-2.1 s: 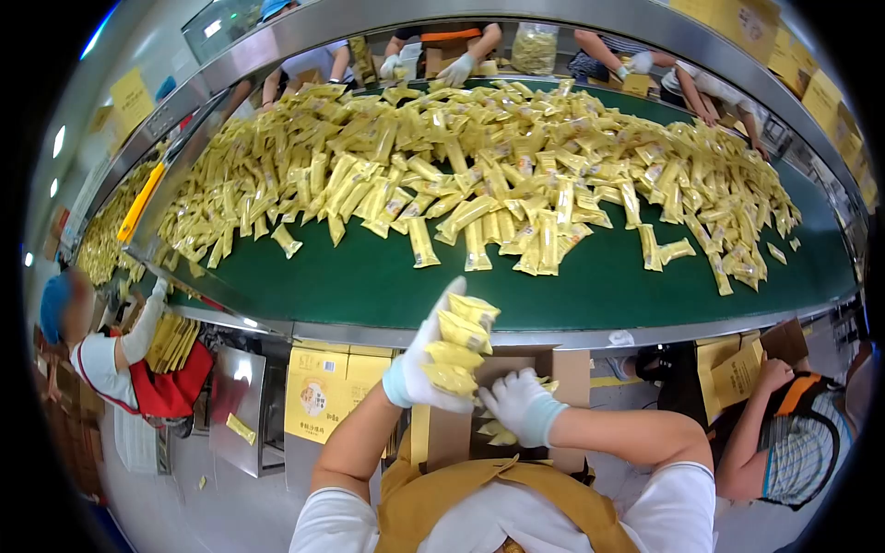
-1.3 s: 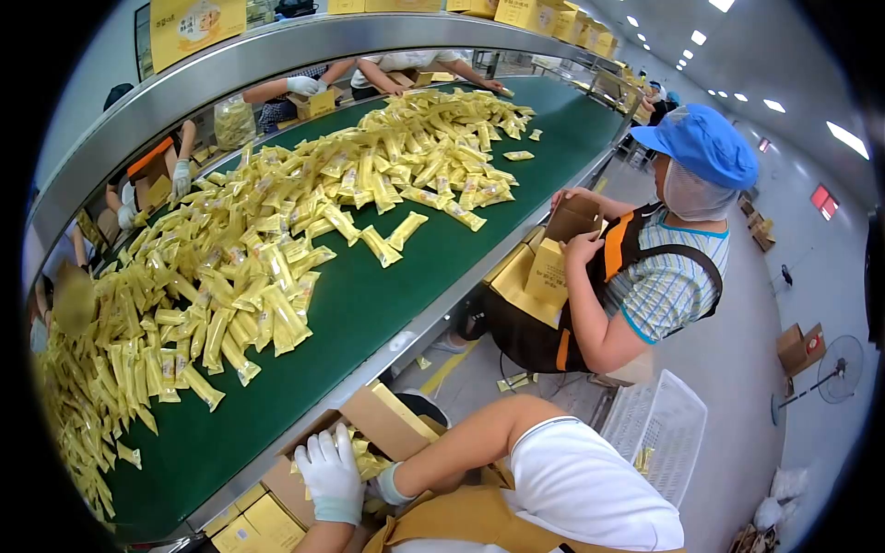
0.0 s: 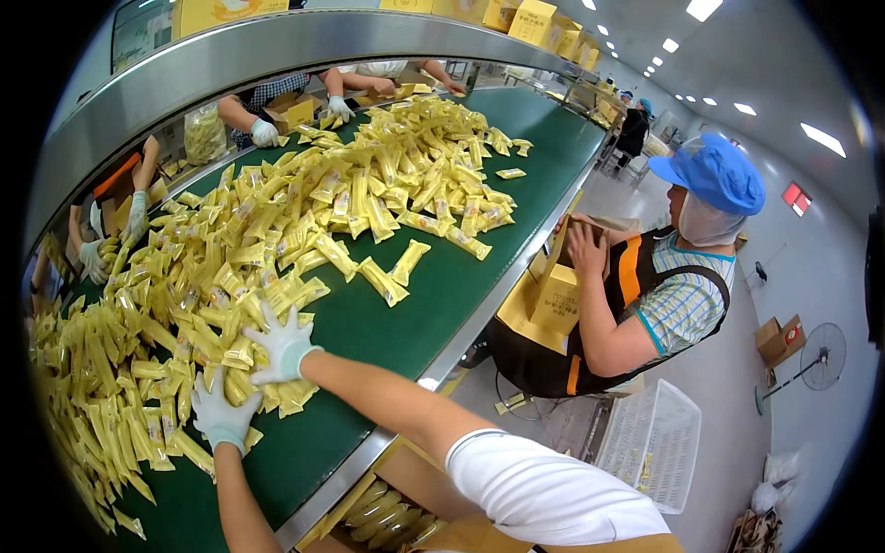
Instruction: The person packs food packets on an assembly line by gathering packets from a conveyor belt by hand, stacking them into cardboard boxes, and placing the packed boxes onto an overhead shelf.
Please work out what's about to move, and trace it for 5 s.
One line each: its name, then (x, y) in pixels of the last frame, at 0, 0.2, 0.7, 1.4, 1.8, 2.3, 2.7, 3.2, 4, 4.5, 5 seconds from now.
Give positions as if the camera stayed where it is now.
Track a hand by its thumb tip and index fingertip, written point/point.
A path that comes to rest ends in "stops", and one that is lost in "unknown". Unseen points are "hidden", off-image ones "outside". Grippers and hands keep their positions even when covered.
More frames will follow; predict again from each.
bunch of yellow food packets: hidden hidden (250, 453) (256, 482) (274, 491) (280, 488) (179, 456) (204, 446) (217, 467) (224, 415) (254, 476)
bunch of yellow food packets: hidden hidden (318, 425) (327, 427) (329, 439) (330, 430) (311, 437) (328, 417) (332, 355) (304, 376) (358, 390)
left hand: (257, 401)/(219, 369) (264, 422)/(231, 383) (267, 483)/(264, 460) (270, 491)/(231, 471) (289, 509)/(258, 489) (295, 505)/(265, 488) (196, 457)/(179, 468) (211, 469)/(190, 448) (218, 456)/(214, 446) (233, 398)/(214, 400) (283, 490)/(220, 456)
right hand: (259, 384)/(248, 329) (265, 392)/(252, 338) (307, 433)/(282, 399) (350, 448)/(315, 417) (356, 452)/(316, 431) (341, 437)/(322, 406) (332, 453)/(325, 433) (336, 415)/(331, 404) (304, 354)/(322, 348) (310, 413)/(310, 361) (381, 419)/(354, 377)

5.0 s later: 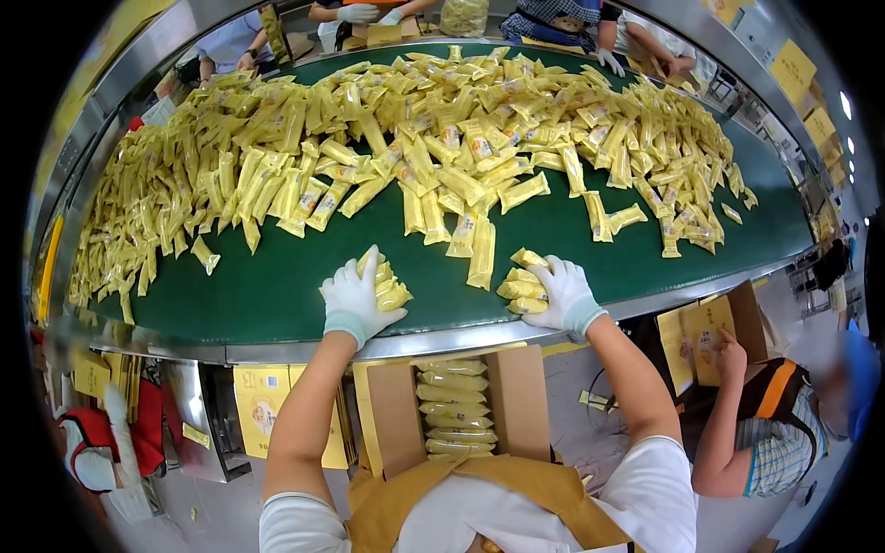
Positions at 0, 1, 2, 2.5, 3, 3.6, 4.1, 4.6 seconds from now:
bunch of yellow food packets: (382, 285) (387, 397) (468, 386) (453, 382) stops
bunch of yellow food packets: (526, 283) (463, 424) (450, 454) (460, 430) stops
bunch of yellow food packets: hidden hidden hidden hidden (481, 258) (513, 288) (488, 257) (472, 263)
left hand: (398, 313)/(368, 250) (374, 346)/(416, 345) (462, 406)/(475, 352) (444, 263)/(439, 250) (434, 235)/(435, 197) (391, 328)/(386, 289) (388, 291)/(369, 271) (388, 290)/(369, 270)
right hand: (529, 318)/(535, 269) (504, 441)/(492, 420) (468, 466)/(440, 436) (499, 275)/(501, 252) (455, 247)/(469, 206) (532, 311)/(544, 278) (498, 278)/(512, 259) (492, 267)/(478, 249)

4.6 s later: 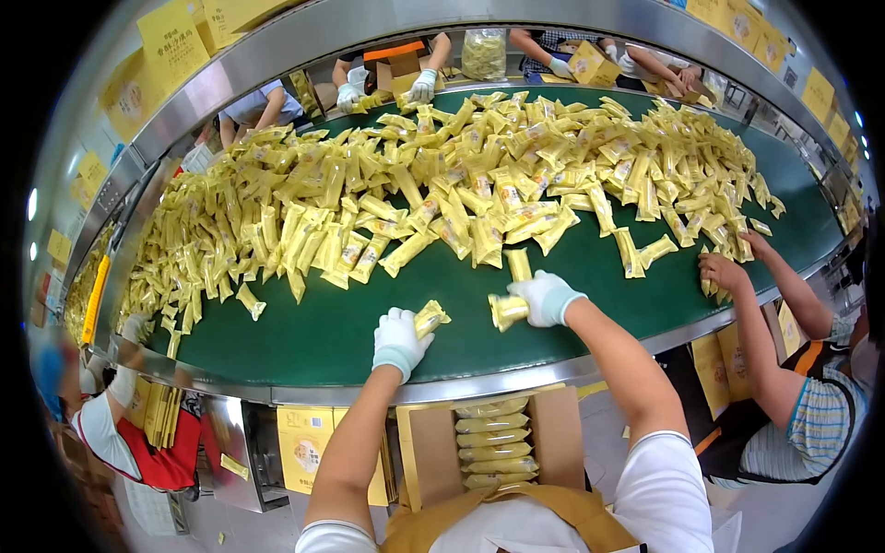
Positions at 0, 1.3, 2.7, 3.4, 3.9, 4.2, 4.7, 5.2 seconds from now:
yellow cardboard box: (492, 445) (492, 445) (492, 445) (509, 463) (534, 365) (659, 155) outside outside
bunch of yellow food packets: (429, 318) (444, 347) (489, 425) hidden hidden hidden hidden hidden
bunch of yellow food packets: (509, 310) (530, 342) (522, 491) hidden hidden hidden hidden hidden
left hand: (430, 338)/(411, 319) (445, 367)/(432, 330) (516, 490)/(518, 444) (414, 474)/(400, 447) (509, 434)/(455, 375) (631, 253)/(550, 102) outside (542, 4)/outside
right hand: (529, 312)/(514, 296) (531, 371)/(538, 313) (541, 487)/(549, 478) (560, 424)/(552, 412) (622, 370)/(608, 363) (747, 243)/(729, 213) outside (642, 16)/outside

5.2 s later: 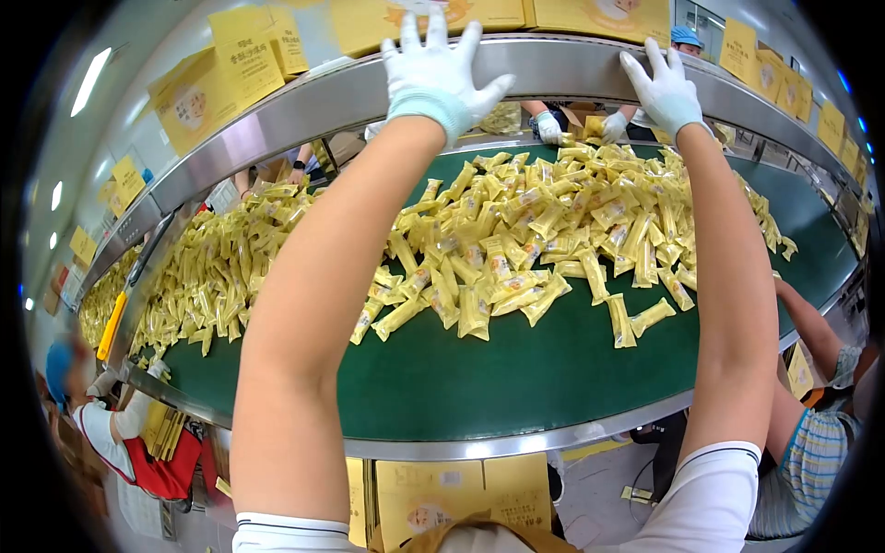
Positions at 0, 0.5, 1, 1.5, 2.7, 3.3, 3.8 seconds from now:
yellow cardboard box: (463, 498) (463, 498) (463, 492) (515, 515) (457, 518) (469, 484) (486, 503)
left hand: (501, 76)/(471, 19) (411, 514)/(381, 495) (392, 473)/(382, 459) outside (428, 546)/(433, 519) (414, 548)/(388, 467) (429, 494)/(441, 499)
right hand: (621, 68)/(642, 41) (565, 481)/(564, 474) (518, 487)/(546, 473) (598, 486)/(609, 452) outside/(524, 492) (576, 481)/(571, 466) (500, 527)/(527, 485)

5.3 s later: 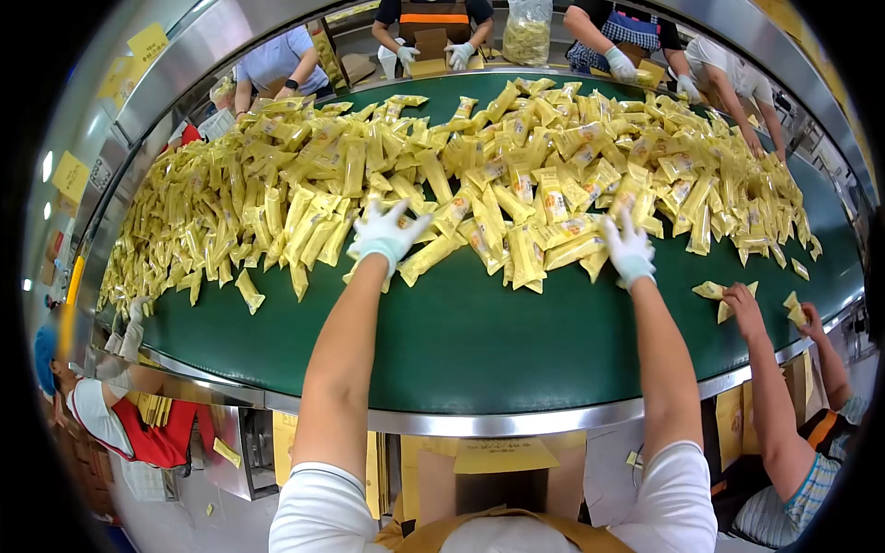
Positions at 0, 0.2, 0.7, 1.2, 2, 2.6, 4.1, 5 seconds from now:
bunch of yellow food packets: hidden hidden hidden (491, 355) (492, 338) (455, 368) (408, 337) (352, 328)
bunch of yellow food packets: hidden hidden hidden (570, 365) (556, 371) (540, 351) (561, 363) (598, 357)
left hand: (430, 223)/(405, 200) (481, 244)/(454, 219) (470, 339)/(459, 303) (476, 375)/(470, 338) (514, 370)/(508, 331) (442, 400)/(437, 362) (400, 359)/(398, 327) (379, 345)/(361, 312)
right hand: (605, 222)/(623, 210) (533, 231)/(554, 216) (536, 323)/(547, 296) (586, 389)/(574, 360) (568, 371)/(555, 358) (538, 383)/(550, 346) (581, 370)/(582, 355) (579, 372)/(612, 346)

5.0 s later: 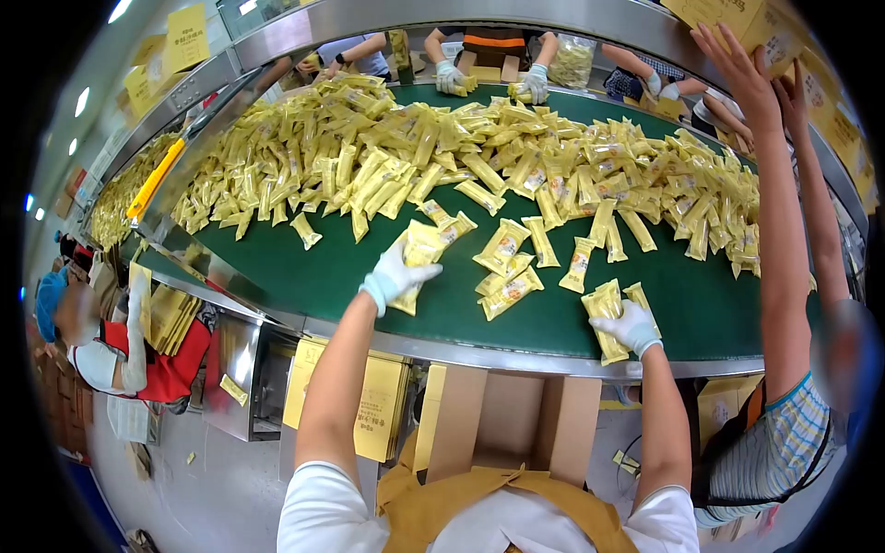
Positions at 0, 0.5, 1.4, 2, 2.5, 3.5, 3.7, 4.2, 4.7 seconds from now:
bunch of yellow food packets: (415, 260) (433, 296) (401, 309) (544, 429) (513, 396) stops
bunch of yellow food packets: (606, 318) (595, 323) (585, 369) (488, 457) (488, 460) (507, 446) stops
bunch of yellow food packets: (506, 274) (506, 274) (506, 274) (506, 274) (506, 274) (516, 296) (488, 320) (481, 322) (487, 341)
bunch of yellow food packets: hidden hidden hidden hidden hidden (592, 283) (592, 306) (618, 330) (577, 303)
left hand: (440, 271)/(423, 250) (435, 332)/(420, 282) (392, 309)/(405, 285) (534, 443)/(556, 386) (521, 404)/(542, 377) (519, 322)/(527, 283) (500, 312)/(510, 283) (481, 315)/(485, 291) (472, 355)/(480, 329)
right hand: (591, 324)/(617, 313) (583, 343)/(611, 307) (576, 403)/(598, 325) (490, 467)/(486, 437) (480, 476)/(488, 436) (547, 290)/(562, 257) (555, 323)/(562, 287) (624, 349)/(632, 327) (567, 309)/(588, 295)

